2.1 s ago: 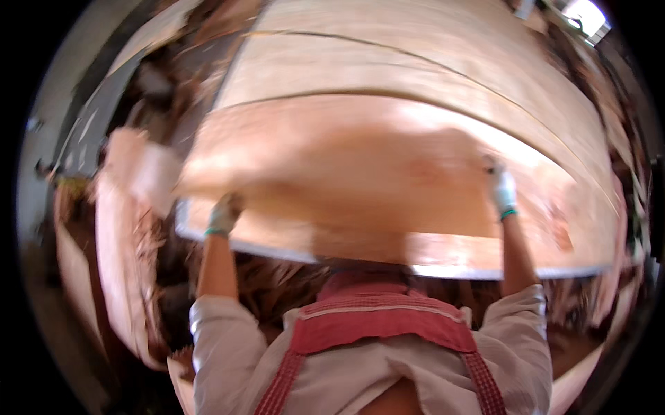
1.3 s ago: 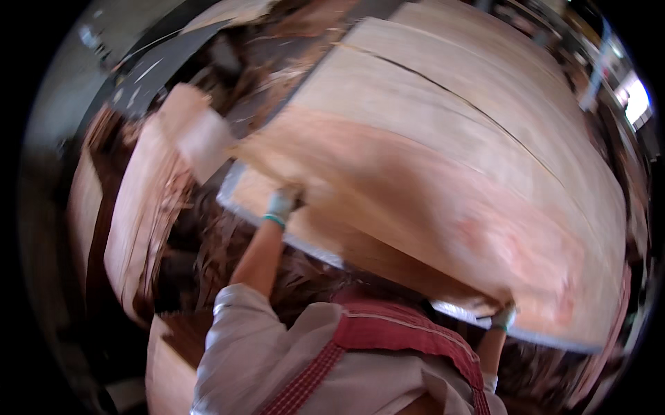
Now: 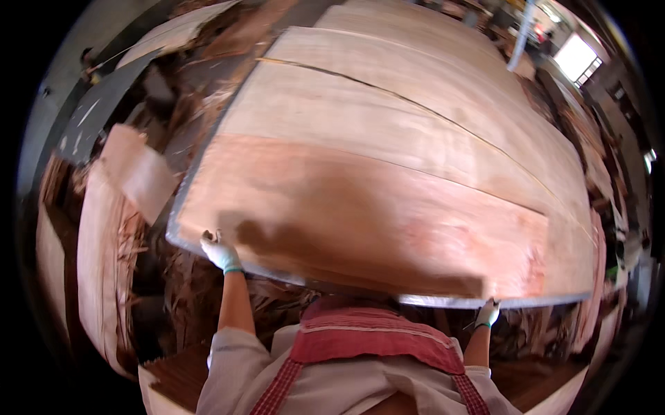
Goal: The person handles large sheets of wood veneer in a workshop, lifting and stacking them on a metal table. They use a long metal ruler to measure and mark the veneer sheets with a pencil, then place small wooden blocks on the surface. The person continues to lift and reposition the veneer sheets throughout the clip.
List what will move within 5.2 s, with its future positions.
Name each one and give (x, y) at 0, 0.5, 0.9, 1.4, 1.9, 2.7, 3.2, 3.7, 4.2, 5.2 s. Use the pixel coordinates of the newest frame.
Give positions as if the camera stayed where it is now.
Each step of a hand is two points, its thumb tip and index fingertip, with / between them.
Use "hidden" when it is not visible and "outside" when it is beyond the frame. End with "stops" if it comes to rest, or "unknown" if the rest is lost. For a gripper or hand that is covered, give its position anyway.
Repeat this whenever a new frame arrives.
large pink veneer sheet: (364, 216) (368, 268) stops
black-handled knife: (494, 302) (426, 230) (412, 208) (236, 138) (323, 156) (470, 200) (538, 252) (516, 257) (427, 296) (430, 298)
left hand: (222, 229)/(216, 230) (331, 216)/(322, 200) (273, 161)/(264, 150) (224, 145)/(217, 139) (222, 146)/(216, 140) (428, 193)/(432, 183) (472, 210)/(474, 199) (481, 205)/(485, 190) (367, 252)/(362, 234) (314, 262)/(308, 245)
right hand: (491, 294)/(488, 294) (425, 216)/(418, 216) (405, 209)/(408, 211) (238, 143)/(243, 142) (320, 157)/(324, 156) (470, 198)/(471, 200) (533, 248)/(531, 244) (517, 248)/(511, 248) (430, 296)/(430, 299) (428, 298)/(433, 303)

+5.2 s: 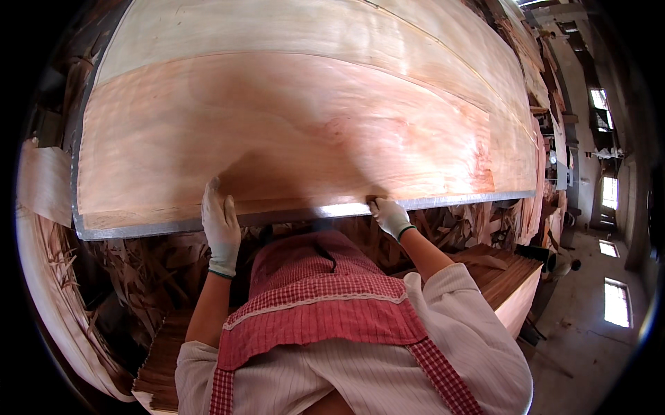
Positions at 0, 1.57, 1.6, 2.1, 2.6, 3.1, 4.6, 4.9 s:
black-handled knife: (374, 205) (93, 181) (97, 184) (250, 179) (397, 181) (474, 177) (484, 139) (490, 108)
left hand: (227, 198)/(214, 179) (98, 193)/(85, 192) (98, 198)/(85, 197) (178, 167)/(167, 151) (370, 160)/(370, 140) (404, 160)/(402, 145) (462, 138)/(463, 127) (461, 139)/(462, 127)
right hand: (372, 205)/(379, 210) (97, 186)/(102, 184) (105, 188)/(110, 186) (259, 182)/(264, 178) (402, 184)/(404, 184) (477, 177)/(478, 175) (484, 142)/(482, 140) (488, 114)/(487, 108)

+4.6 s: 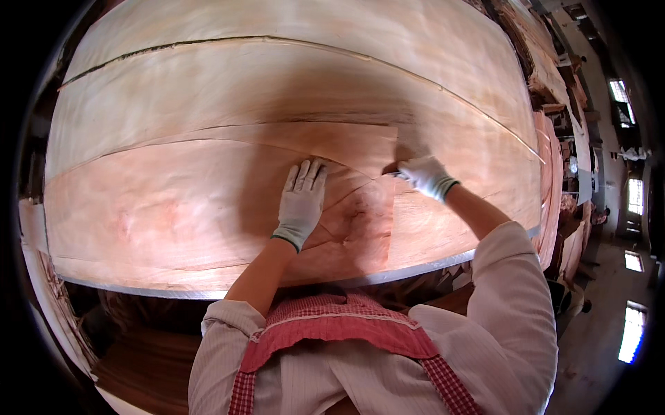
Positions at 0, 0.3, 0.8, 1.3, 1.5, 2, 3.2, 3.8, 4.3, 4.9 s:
black-handled knife: (401, 173) (408, 114) (435, 140) (450, 332) (312, 346) (235, 343) (192, 285) (95, 141) hidden hidden
long tapered veneer offcut: (301, 135) (304, 135) (295, 133) (316, 215) (248, 266) (59, 282) hidden hidden hidden hidden
ragged pink veneer offcut: (234, 278) (234, 278) (234, 278) (210, 287) (203, 294) (112, 245) hidden hidden hidden hidden
left hand: (322, 187)/(322, 168) (319, 190)/(320, 169) (320, 187)/(322, 168) (286, 296)/(296, 280) (273, 340)/(286, 329) unknown
right hand: (399, 178)/(398, 174) (403, 126)/(405, 116) (426, 149)/(423, 143) (420, 325)/(432, 313) (303, 352)/(304, 338) (232, 353)/(227, 338) (179, 272)/(180, 269) (84, 142)/(101, 135) unknown

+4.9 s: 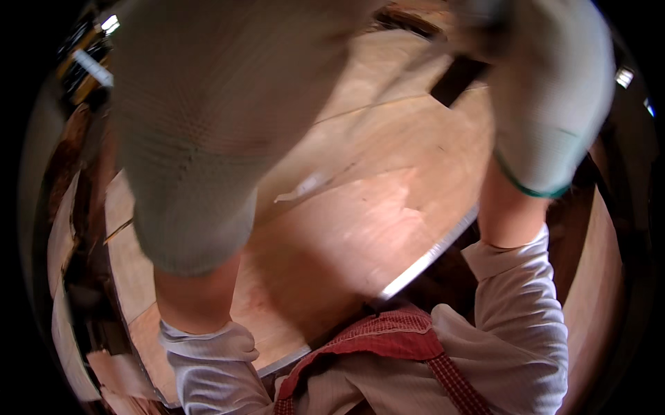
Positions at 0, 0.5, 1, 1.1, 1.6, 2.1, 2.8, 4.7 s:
black-handled knife: (462, 73) (441, 243) (424, 238) (431, 233) (449, 187) (474, 172) (479, 224) (566, 122)
white paper tape strip: (400, 81) (419, 231) (417, 233) (427, 240) (439, 235) (435, 202) (432, 238) (481, 182)
narrow pale veneer strip: hidden hidden hidden hidden hidden (395, 249) (397, 279) (342, 339)
left hand: (401, 90)/(424, 41) (404, 222)/(405, 218) (405, 209)/(402, 201) (402, 210)/(400, 200) (417, 209)/(415, 199) (396, 173)/(397, 166) (406, 291)/(408, 267) (333, 356)/(329, 353)

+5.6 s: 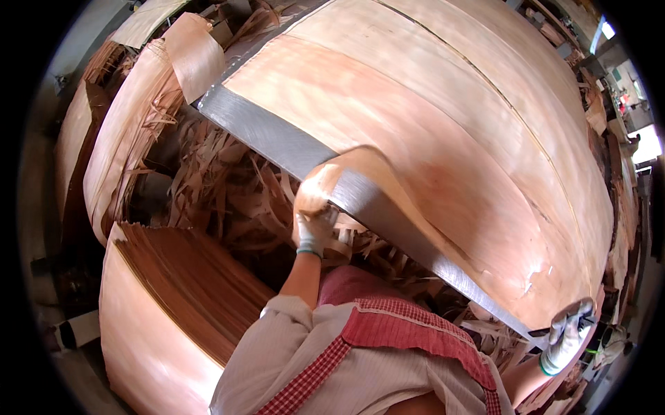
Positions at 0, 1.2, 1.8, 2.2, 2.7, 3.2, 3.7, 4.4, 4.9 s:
black-handled knife: (566, 326) (462, 300) (379, 285) (371, 283) (316, 203) (260, 154) (237, 124) (250, 120) (298, 150)
white paper tape strip: (519, 329) (351, 271) (289, 231) (284, 248) (277, 203) (250, 150) (230, 120) (243, 116) (274, 147)
narrow pale veneer strip: (364, 166) (295, 142) (298, 155) (320, 161) (310, 160) (297, 153) (284, 137) (362, 232) (362, 232)
left hand: (307, 207)/(322, 199) (247, 118)/(256, 124) (270, 121)/(279, 119) (263, 125)/(268, 118) (228, 124)/(228, 118) (226, 112)/(221, 99) (223, 101)/(224, 95) (228, 113)/(244, 103) (275, 137)/(290, 127)
right hand: (573, 319)/(578, 307) (444, 289)/(469, 284) (362, 256)/(385, 263) (350, 259)/(364, 269) (305, 195)/(309, 191) (250, 150)/(257, 150) (231, 120)/(238, 123) (245, 118)/(256, 121) (294, 144)/(306, 146)

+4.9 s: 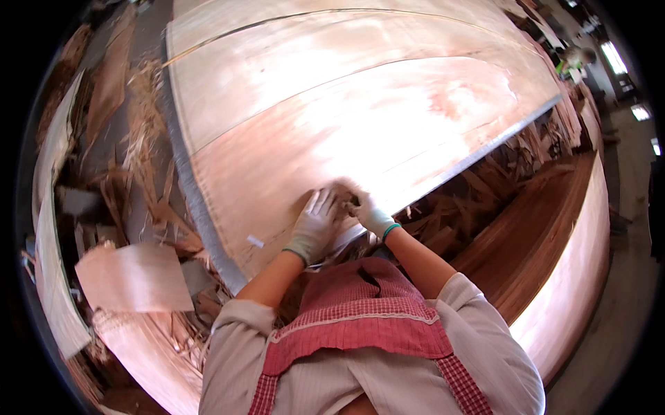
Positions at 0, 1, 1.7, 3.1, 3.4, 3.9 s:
black-handled knife: (354, 201) (452, 147) (442, 164) (317, 138) (360, 103) (432, 84)
white paper tape strip: (343, 223) (444, 164) (431, 161) (285, 113) (336, 89) hidden
left hand: (338, 216)/(335, 196) (437, 153)/(440, 141) (429, 157)/(429, 157) (268, 96)/(252, 85) (312, 94)/(299, 77) (368, 92)/(357, 75)
right hand: (348, 203)/(351, 193) (442, 147)/(440, 147) (434, 169)/(434, 155) (296, 120)/(300, 127) (338, 90)/(340, 94) (427, 82)/(427, 85)

